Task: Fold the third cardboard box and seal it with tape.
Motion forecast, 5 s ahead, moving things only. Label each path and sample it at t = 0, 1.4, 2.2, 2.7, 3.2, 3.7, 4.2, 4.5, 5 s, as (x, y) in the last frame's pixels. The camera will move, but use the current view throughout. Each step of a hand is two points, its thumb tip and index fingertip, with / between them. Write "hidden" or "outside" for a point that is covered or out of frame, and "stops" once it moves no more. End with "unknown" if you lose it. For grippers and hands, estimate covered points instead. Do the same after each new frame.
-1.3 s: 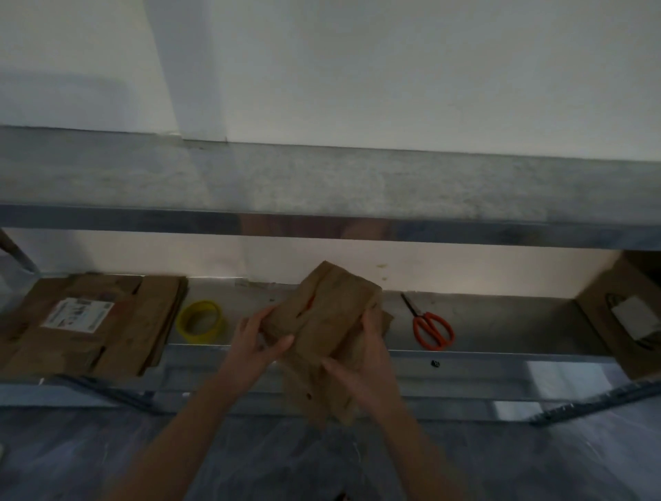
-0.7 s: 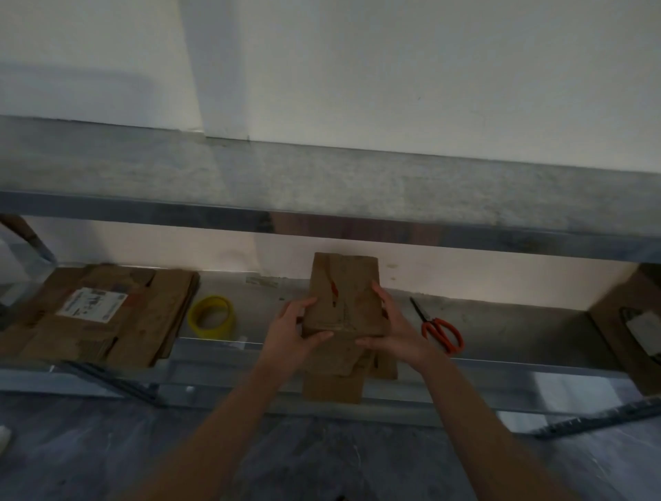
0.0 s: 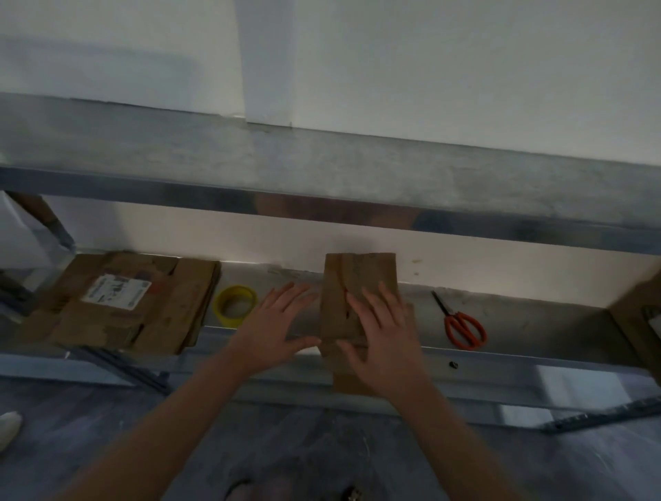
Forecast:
small brown cardboard box: (359, 310) (361, 327) (381, 316) (381, 289) (365, 307) (370, 301) (371, 309) (368, 314) (363, 316)
left hand: (320, 337)/(315, 287) (312, 385)/(324, 332) (366, 338)/(354, 281) (363, 302)/(358, 256) (347, 326)/(342, 281) (359, 300)/(351, 262) (357, 337)/(352, 279) (351, 351)/(348, 286) (261, 333)/(267, 275)
right hand: (339, 336)/(351, 294) (341, 336)/(376, 315) (382, 346)/(418, 303) (389, 308)/(413, 265) (374, 334)/(392, 293) (384, 305)/(398, 271) (377, 340)/(398, 292) (369, 347)/(397, 292) (279, 327)/(293, 285)

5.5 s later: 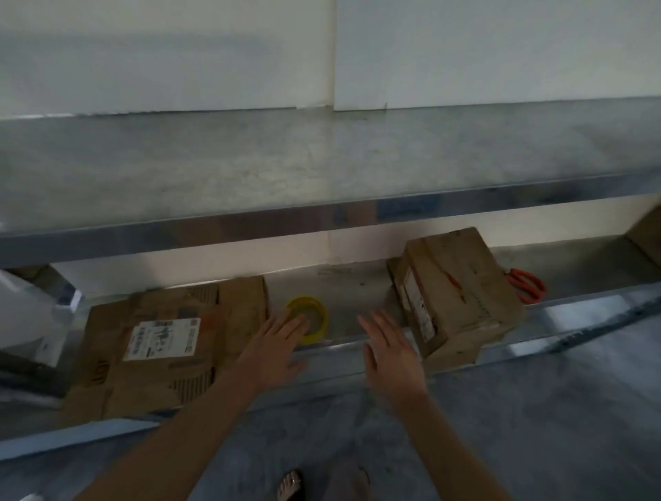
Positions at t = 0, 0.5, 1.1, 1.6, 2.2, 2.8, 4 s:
yellow tape roll: (307, 319) (307, 319) (316, 343) (404, 339) (423, 377) (413, 357) (423, 340)
left hand: (309, 356)/(308, 317) (306, 351)/(310, 319) (316, 349)/(327, 328) (429, 350)/(419, 325) (450, 380)/(435, 353) (436, 352)/(426, 336) (451, 334)/(445, 306)
right hand: (364, 343)/(363, 315) (332, 341)/(339, 316) (365, 343)/(361, 335) (516, 342)/(531, 347) (560, 330)/(563, 327) (530, 315)/(536, 312) (509, 302)/(507, 277)

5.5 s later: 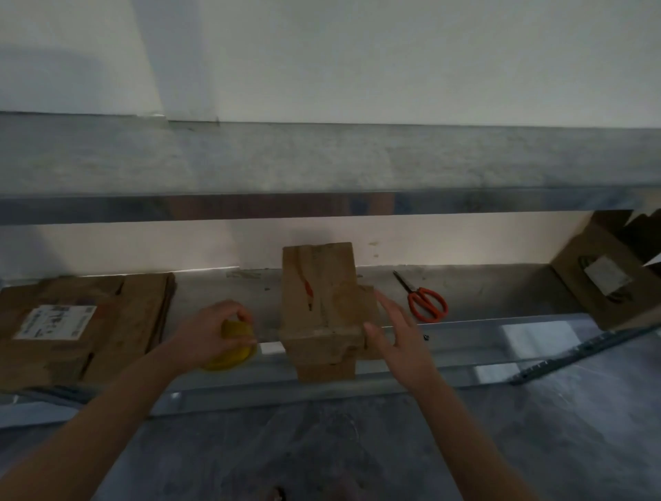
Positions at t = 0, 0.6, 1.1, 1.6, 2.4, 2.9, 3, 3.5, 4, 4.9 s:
yellow tape roll: (230, 344) (236, 360) (233, 359) (215, 358) (218, 359) (222, 357) (221, 357) (222, 344) (204, 348) (201, 316)
red-handled scissors: (421, 300) (418, 297) (438, 324) (318, 426) (265, 414) (277, 403) (277, 400) (283, 376) (293, 365) (304, 367)
left hand: (253, 341)/(253, 323) (258, 351)/(257, 334) (259, 350)/(256, 333) (243, 354)/(241, 337) (247, 356)/(245, 340) (250, 350)/(247, 334) (248, 348)/(245, 334) (249, 332)/(245, 318) (235, 336)/(228, 325) (217, 334)/(223, 321)
right hand: (366, 321)/(375, 289) (426, 304)/(433, 301) (446, 340)/(450, 331) (305, 442)/(327, 422) (262, 411)/(257, 419) (276, 412)/(268, 413) (277, 408)/(268, 407) (284, 381)/(278, 384) (297, 372)/(289, 373) (309, 378)/(300, 375)

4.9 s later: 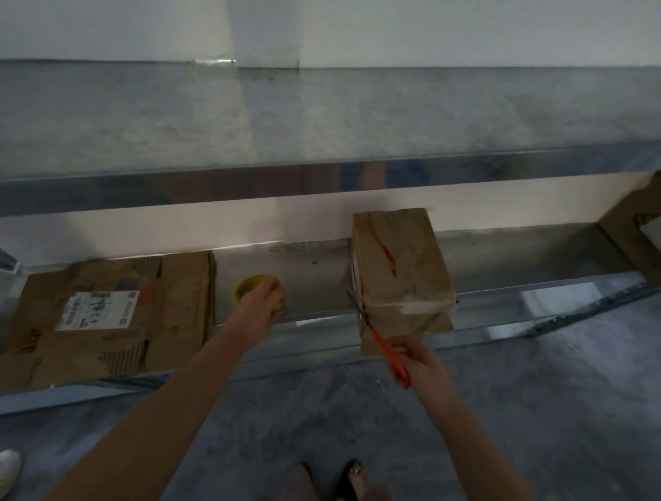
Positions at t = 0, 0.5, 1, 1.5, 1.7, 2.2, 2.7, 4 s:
small brown cardboard box: (400, 274) (400, 274) (400, 274) (400, 274) (411, 275) (413, 277) (412, 274) (408, 275)
red-handled scissors: (382, 344) (386, 348) (384, 342) (386, 345) (402, 353) (504, 373) (487, 272) (498, 279)
left hand: (276, 313)/(280, 299) (264, 339)/(274, 318) (243, 346)/(275, 322) (344, 308)/(335, 275) (402, 328)/(391, 280) (417, 315)/(392, 272) (412, 308)/(395, 271) (371, 299)/(391, 271)
right hand: (389, 355)/(381, 353) (389, 356)/(383, 357) (388, 346)/(384, 350) (386, 346)/(387, 354) (394, 339)/(392, 343) (496, 374)/(495, 360) (485, 275)/(489, 282) (457, 292)/(451, 265)

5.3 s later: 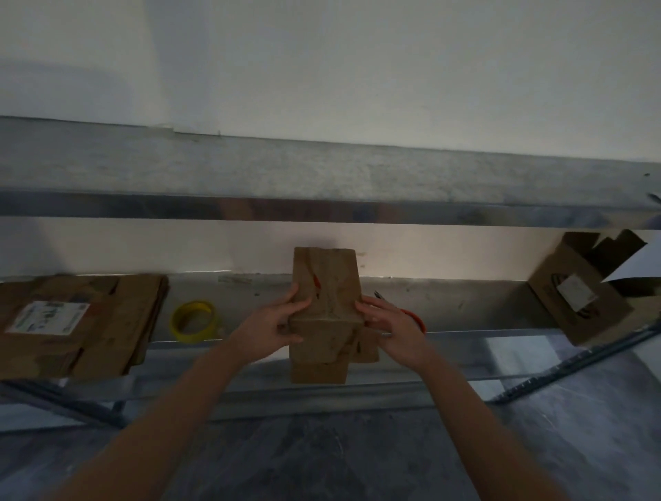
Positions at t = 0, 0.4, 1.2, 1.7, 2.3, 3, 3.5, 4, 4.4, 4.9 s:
small brown cardboard box: (326, 308) (326, 306) (329, 310) (333, 305) (317, 311) (319, 310) (307, 306) (298, 312) (302, 302) (299, 296)
left hand: (300, 337)/(311, 295) (301, 330)/(301, 289) (295, 290)/(289, 245) (306, 277)/(297, 247) (284, 330)/(274, 294) (296, 334)/(283, 268) (291, 359)/(267, 313) (281, 324)/(268, 289) (281, 300)/(274, 276) (276, 304)/(272, 278)
right hand: (367, 337)/(356, 303) (350, 330)/(353, 305) (352, 332)/(364, 335) (306, 342)/(341, 314) (343, 345)/(367, 311) (330, 326)/(353, 319) (297, 358)/(345, 295) (299, 327)/(329, 288) (310, 306)/(330, 277) (306, 309)/(325, 279)

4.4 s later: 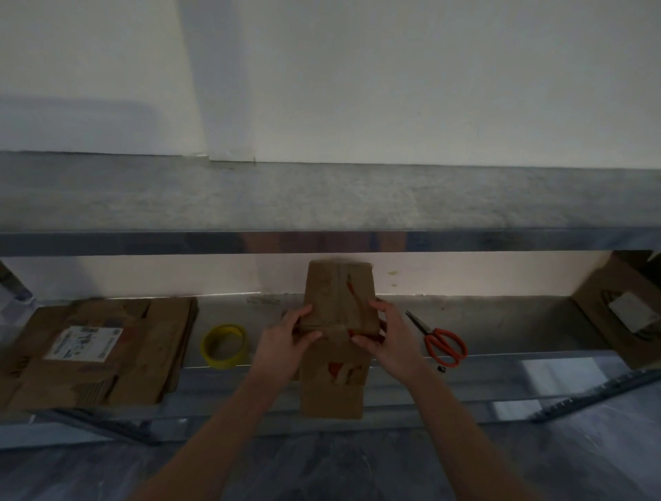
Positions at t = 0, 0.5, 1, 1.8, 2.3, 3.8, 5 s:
yellow tape roll: (225, 346) (225, 346) (225, 346) (225, 346) (225, 345) (256, 314) (254, 328)
left hand: (319, 330)/(310, 304) (313, 333)/(307, 305) (292, 350)/(279, 304) (212, 366)/(222, 337) (221, 362)/(227, 353) (282, 329)/(270, 306) (269, 328)/(273, 307)
right hand: (349, 336)/(368, 303) (345, 338)/(363, 304) (334, 350)/(344, 307) (242, 359)/(246, 335) (253, 357)/(254, 361) (334, 330)/(338, 340) (379, 343)/(383, 354)

